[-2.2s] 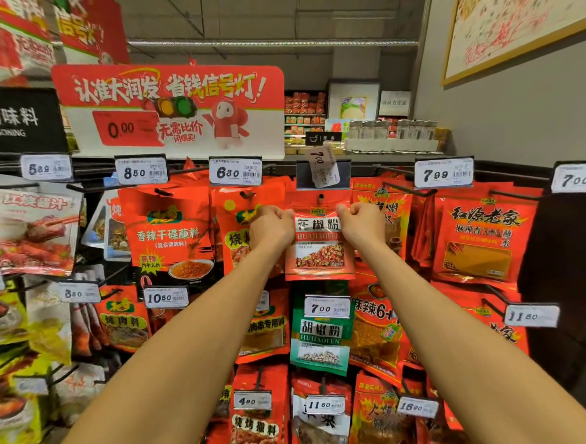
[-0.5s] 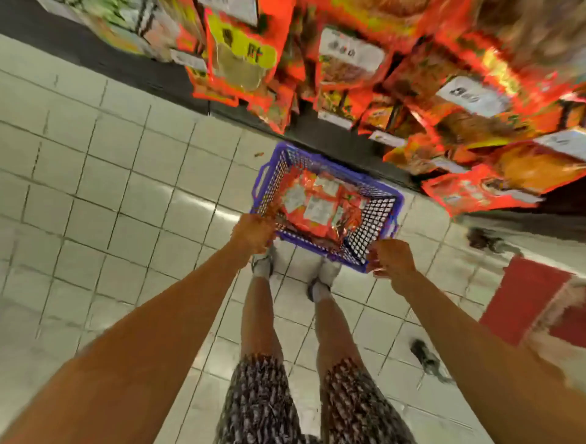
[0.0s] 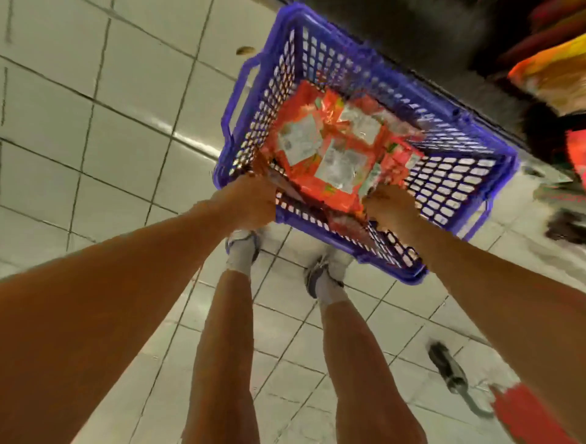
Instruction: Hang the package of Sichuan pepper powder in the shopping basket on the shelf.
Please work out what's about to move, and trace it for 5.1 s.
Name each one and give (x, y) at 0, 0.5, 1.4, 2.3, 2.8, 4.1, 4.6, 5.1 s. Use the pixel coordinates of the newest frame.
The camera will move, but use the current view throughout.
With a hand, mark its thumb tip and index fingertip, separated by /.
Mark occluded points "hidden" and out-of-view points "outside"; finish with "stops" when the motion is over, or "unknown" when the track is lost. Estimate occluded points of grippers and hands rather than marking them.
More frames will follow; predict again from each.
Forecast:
red Sichuan pepper powder packet: hidden (349, 229) (344, 219) (388, 144) hidden hidden hidden hidden
red Sichuan pepper powder packet: (341, 167) (341, 167) (309, 163) (291, 155) (273, 146) outside hidden hidden
red Sichuan pepper powder packet: hidden hidden (293, 192) (269, 136) (247, 130) hidden hidden hidden
right hand: (365, 198)/(367, 210) (355, 197)/(351, 192) (351, 213)/(361, 231) (366, 150)/(358, 150) (357, 171)/(362, 186) unknown

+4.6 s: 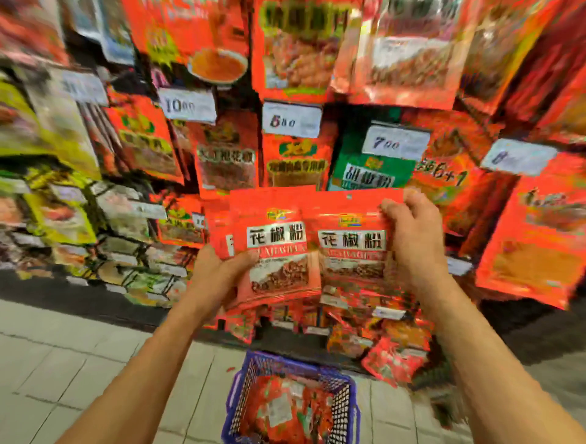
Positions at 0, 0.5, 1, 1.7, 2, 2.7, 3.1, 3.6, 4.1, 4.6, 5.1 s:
red Sichuan pepper powder packet: (353, 243) (424, 72) (427, 36) (436, 37) (422, 55) hidden hidden hidden hidden hidden hidden
red Sichuan pepper powder packet: (275, 247) (296, 114) (312, 60) (343, 53) (346, 52) (415, 41) (410, 34) (413, 28) (406, 46) hidden hidden
red Sichuan pepper powder packet: (221, 233) (219, 88) (231, 22) (263, 17) (267, 14) (310, 54) (283, 41) (281, 45) (329, 52) (430, 53) (410, 46)
left hand: (257, 259)/(257, 247) (275, 123)/(270, 106) (285, 64)/(288, 36) (314, 59)/(317, 41) (316, 55)/(325, 27) (318, 24)/(312, 44) (283, 18)/(280, 35) (276, 18)/(279, 11) (329, 26)/(334, 17) outside outside
right hand: (381, 204)/(379, 208) outside/(480, 16) outside outside outside outside outside outside outside outside outside

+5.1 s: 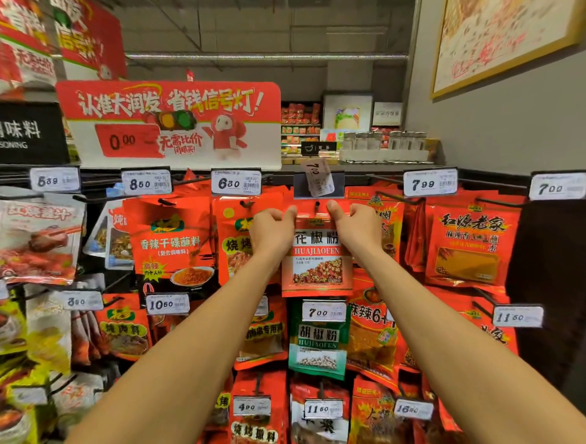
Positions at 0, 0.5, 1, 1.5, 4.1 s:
red Sichuan pepper powder packet: (317, 249) (315, 235) (314, 244) (316, 242) hidden
left hand: (292, 204)/(290, 220) (302, 238)/(284, 223) (293, 205)/(284, 210) (297, 209)/(283, 215) outside
right hand: (331, 200)/(344, 218) (321, 222)/(351, 210) (330, 204)/(348, 204) (336, 207)/(347, 209) outside

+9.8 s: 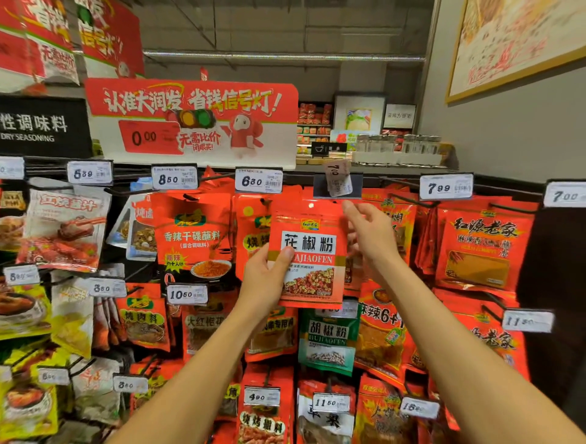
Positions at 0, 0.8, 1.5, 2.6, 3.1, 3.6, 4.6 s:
red Sichuan pepper powder packet: (309, 255) (329, 243) stops
left hand: (293, 248)/(297, 246) (306, 200)/(302, 218) (321, 238)/(290, 217) (269, 351)/(280, 356) outside outside outside
right hand: (343, 204)/(343, 215) (348, 196)/(355, 219) (344, 228)/(365, 213) (365, 356)/(360, 364) outside outside outside

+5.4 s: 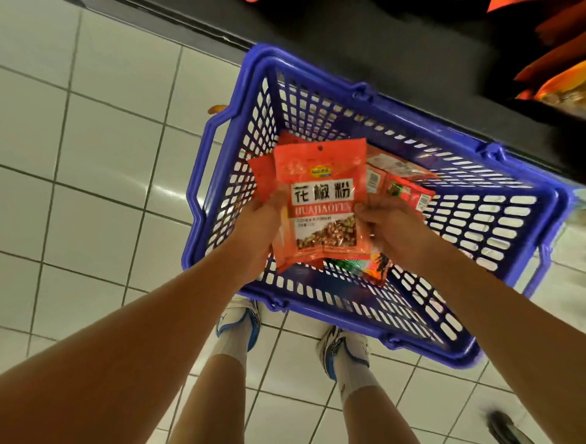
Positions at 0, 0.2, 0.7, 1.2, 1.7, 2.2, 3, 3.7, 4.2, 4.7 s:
red Sichuan pepper powder packet: (374, 179) (357, 180) (350, 175) hidden hidden hidden hidden hidden hidden hidden
red Sichuan pepper powder packet: (322, 201) (303, 214) (287, 208) (329, 190) hidden hidden hidden hidden hidden hidden
red Sichuan pepper powder packet: (265, 183) (258, 189) (239, 183) (205, 121) hidden hidden hidden hidden hidden hidden
left hand: (290, 194)/(300, 199) (289, 214)/(292, 206) (275, 205)/(277, 193) (360, 223)/(347, 176) unknown
right hand: (351, 213)/(339, 209) (363, 189)/(364, 181) (371, 177)/(376, 184) (520, 214)/(413, 190) unknown

